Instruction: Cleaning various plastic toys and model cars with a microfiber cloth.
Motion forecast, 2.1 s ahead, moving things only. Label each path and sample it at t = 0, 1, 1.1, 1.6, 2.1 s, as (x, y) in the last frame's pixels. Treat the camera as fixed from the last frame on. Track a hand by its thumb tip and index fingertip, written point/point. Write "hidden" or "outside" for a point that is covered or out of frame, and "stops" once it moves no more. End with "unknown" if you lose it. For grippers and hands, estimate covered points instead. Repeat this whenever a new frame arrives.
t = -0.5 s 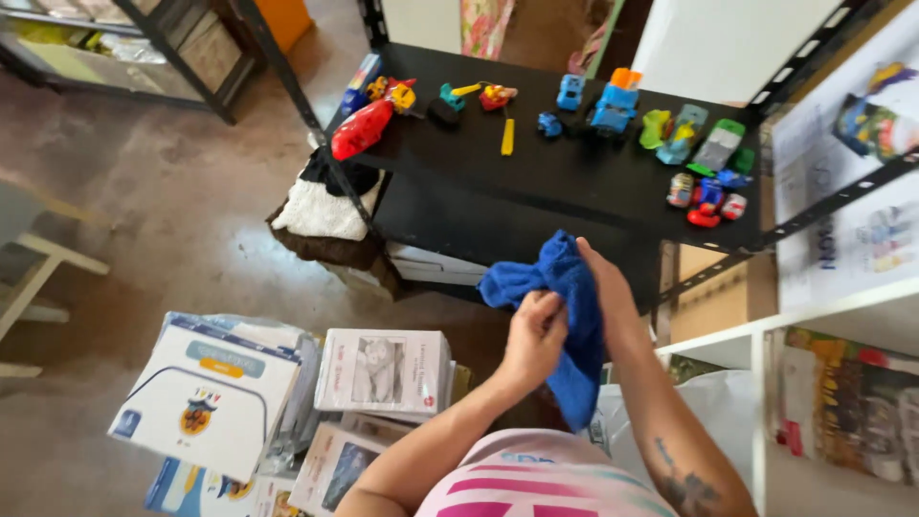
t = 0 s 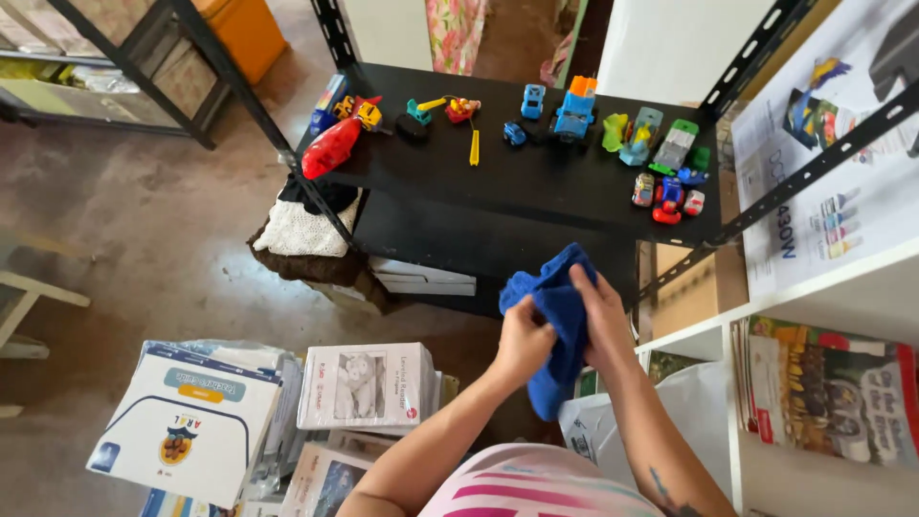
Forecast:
blue microfiber cloth: (557, 316) (565, 309) (569, 300) (563, 314) (563, 325)
small toy car: hidden (563, 276) (564, 274) (567, 264) (537, 280)
left hand: (563, 324)/(562, 313) (557, 302)/(561, 276) (564, 320)/(564, 284) (555, 293)/(566, 279) (548, 296)/(550, 264)
right hand: (575, 271)/(575, 267) (573, 295)/(568, 277) (578, 291)/(571, 275) (574, 296)/(570, 280) (579, 286)/(574, 285)

